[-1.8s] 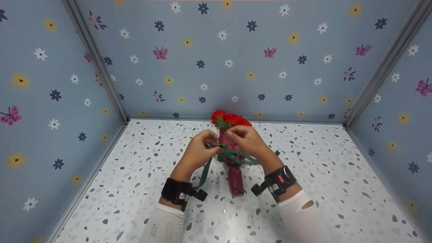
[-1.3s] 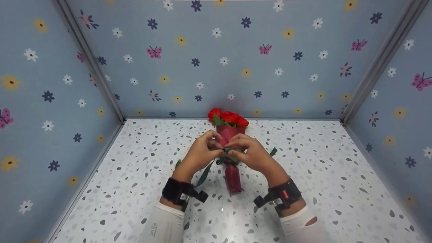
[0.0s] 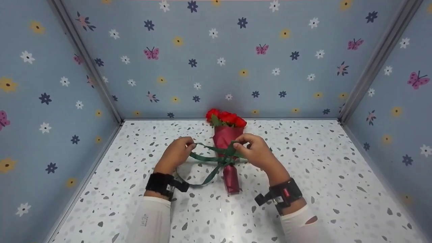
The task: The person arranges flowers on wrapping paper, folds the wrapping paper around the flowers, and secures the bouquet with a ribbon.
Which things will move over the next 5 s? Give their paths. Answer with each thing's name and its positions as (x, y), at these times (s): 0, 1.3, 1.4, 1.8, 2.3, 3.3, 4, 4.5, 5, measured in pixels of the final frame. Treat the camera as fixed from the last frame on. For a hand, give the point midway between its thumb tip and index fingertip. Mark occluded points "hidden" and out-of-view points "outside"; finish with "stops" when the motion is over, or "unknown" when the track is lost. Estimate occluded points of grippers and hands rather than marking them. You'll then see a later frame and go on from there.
left hand: (190, 145) (217, 177) (218, 166) (220, 149) (220, 151) (204, 147) stops
right hand: (229, 142) (230, 139) (229, 139) (223, 144) (220, 145) (214, 196) (221, 172) (223, 160) (225, 160)

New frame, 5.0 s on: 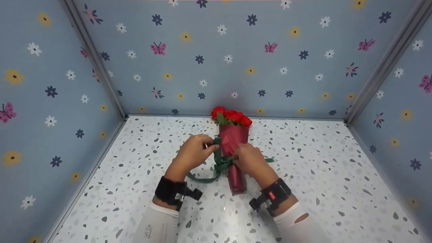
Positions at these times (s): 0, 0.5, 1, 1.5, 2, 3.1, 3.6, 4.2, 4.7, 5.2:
green ribbon: (222, 163) (222, 163) (223, 162) (224, 159) (224, 157) (227, 156) (231, 154) (232, 157) (232, 160) (233, 163)
left hand: (212, 146) (212, 147) (212, 148) (213, 147) (214, 147) (212, 146) (205, 145) (195, 146) (190, 155) (188, 161)
right hand: (230, 158) (230, 158) (232, 156) (230, 151) (230, 149) (235, 142) (244, 143) (255, 144) (266, 153) (273, 159)

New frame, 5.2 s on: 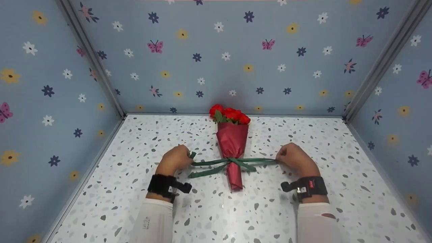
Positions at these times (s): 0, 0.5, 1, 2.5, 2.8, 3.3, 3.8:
left hand: (187, 160) (185, 160) (184, 162) (208, 156) (209, 160) (197, 157) (179, 159)
right hand: (272, 156) (277, 157) (278, 158) (241, 149) (224, 158) stops

